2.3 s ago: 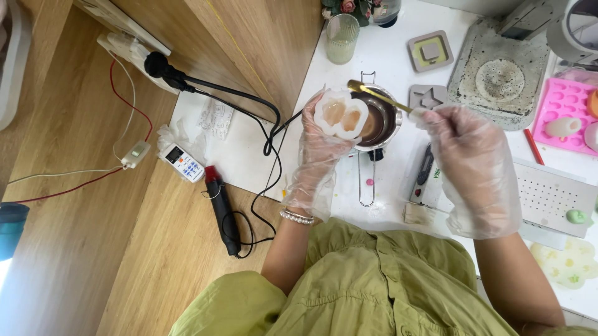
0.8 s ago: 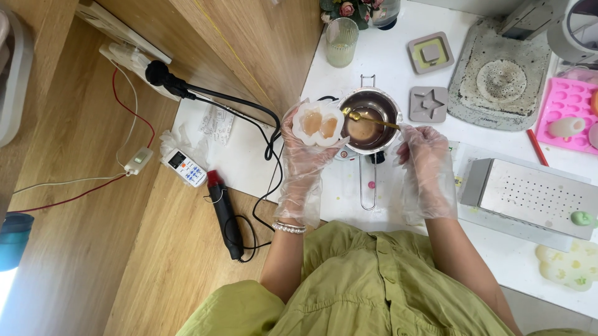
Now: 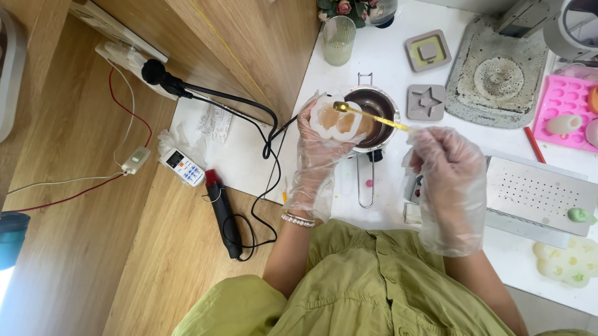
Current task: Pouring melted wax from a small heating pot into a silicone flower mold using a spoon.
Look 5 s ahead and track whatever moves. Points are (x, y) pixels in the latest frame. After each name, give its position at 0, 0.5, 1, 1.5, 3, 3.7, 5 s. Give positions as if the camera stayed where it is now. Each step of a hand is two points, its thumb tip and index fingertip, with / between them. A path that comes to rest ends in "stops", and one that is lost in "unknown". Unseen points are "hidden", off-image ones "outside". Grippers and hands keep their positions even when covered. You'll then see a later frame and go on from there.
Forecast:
white silicone flower mold: (341, 119) (328, 119) (315, 121) (317, 122) (315, 122) (325, 119) (317, 118)
long gold spoon: (372, 117) (392, 113) (374, 127) (382, 116) (376, 121) (360, 117) (381, 109)
left hand: (365, 137)/(318, 99) (356, 137)/(312, 101) (345, 139)/(300, 106) (346, 139)/(301, 106) (344, 137)/(299, 106) (354, 136)/(308, 101) (346, 135)/(300, 103)
right hand: (417, 134)/(411, 141) (434, 132)/(424, 138) (405, 126)/(399, 142) (426, 124)/(419, 133) (417, 126)/(412, 130) (403, 130)/(395, 136) (430, 113)/(425, 124)

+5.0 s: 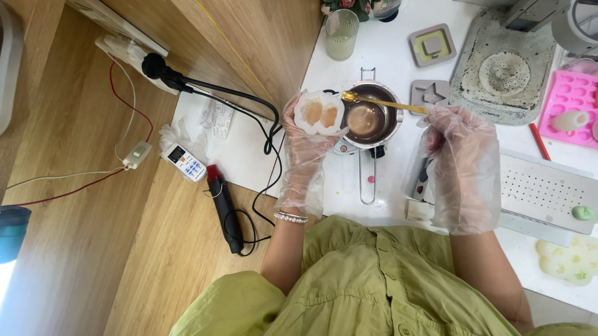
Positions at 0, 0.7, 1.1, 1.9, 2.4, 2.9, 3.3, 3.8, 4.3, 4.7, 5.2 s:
white silicone flower mold: (320, 113) (320, 113) (318, 113) (326, 112) (321, 112) (317, 113) (317, 113) (332, 113) (321, 113) stops
long gold spoon: (385, 104) (386, 100) (375, 123) (366, 112) (386, 109) (375, 120) (383, 109) (369, 113) (385, 111) (376, 118) (389, 103)
left hand: (349, 130)/(302, 98) (348, 129)/(303, 97) (345, 130)/(299, 99) (355, 130)/(309, 95) (350, 129)/(304, 97) (346, 131)/(299, 98) (345, 131)/(299, 99) (362, 130)/(314, 94) (350, 129)/(303, 97) stops
right hand: (435, 107)/(430, 118) (433, 113)/(422, 127) (411, 124)/(406, 134) (415, 118)/(409, 126) (431, 117)/(424, 123) (407, 121)/(404, 134) (428, 112)/(422, 125) (416, 126)/(408, 129) (426, 118)/(420, 125) (407, 120)/(404, 133) (433, 107)/(428, 120)

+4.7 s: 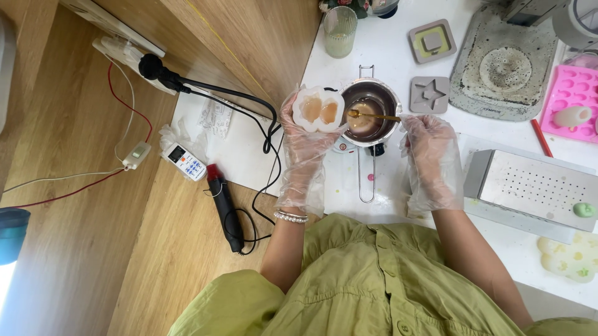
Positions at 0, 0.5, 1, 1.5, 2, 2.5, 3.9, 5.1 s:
long gold spoon: (375, 116) (388, 100) (366, 109) (381, 109) (377, 114) (376, 102) (389, 99) (375, 118)
right hand: (406, 117)/(403, 130) (432, 103)/(427, 117) (412, 121)/(405, 124) (420, 116)/(411, 121) (416, 117)/(408, 124) (428, 110)/(426, 119) (441, 108)/(433, 116) (409, 119)/(404, 128)

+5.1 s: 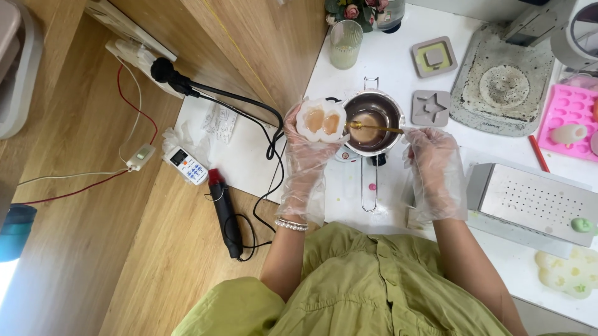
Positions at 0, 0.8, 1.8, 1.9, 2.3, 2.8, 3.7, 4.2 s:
white silicone flower mold: (321, 121) (332, 119) (323, 121) (324, 122) (337, 120) (332, 121) stops
long gold spoon: (377, 128) (368, 123) (380, 125) (382, 123) (383, 120) (399, 118) (388, 114) (391, 114)
left hand: (349, 136)/(302, 107) (360, 137)/(315, 101) (351, 139)/(305, 106) (352, 138)/(305, 106) (365, 137)/(321, 101) (360, 141)/(316, 105) stops
right hand: (411, 130)/(405, 138) (413, 137)/(405, 144) (417, 129)/(410, 139) (421, 130)/(415, 136) (434, 131)/(427, 136) (440, 134)/(431, 139) (437, 122)/(430, 133) (441, 136)/(433, 139)

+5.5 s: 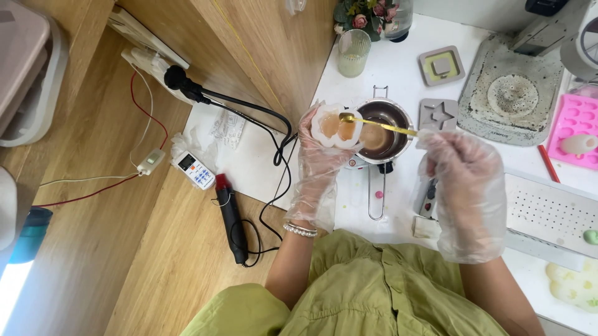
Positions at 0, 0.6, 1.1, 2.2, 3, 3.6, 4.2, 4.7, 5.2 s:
long gold spoon: (378, 125) (396, 130) (385, 132) (394, 132) (396, 121) (407, 114) (384, 136) (397, 120) (393, 121)
right hand: (428, 138)/(422, 142) (432, 141)/(421, 149) (421, 139)/(416, 144) (431, 138)/(423, 147) (449, 131)/(440, 138) (458, 131)/(447, 137) (416, 139)/(411, 146) (451, 128)/(443, 139) (445, 140)/(442, 145)

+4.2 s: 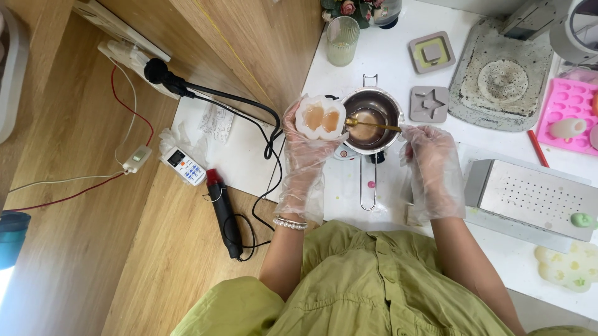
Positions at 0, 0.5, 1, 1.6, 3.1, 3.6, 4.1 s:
long gold spoon: (375, 125) (387, 108) (384, 110) (377, 123) (377, 122) (387, 113) (369, 112)
right hand: (408, 127)/(402, 135) (442, 115)/(434, 127) (436, 127)/(433, 133) (410, 127)/(406, 135) (408, 124)/(404, 131) (429, 119)/(424, 122) (417, 127)/(410, 134)

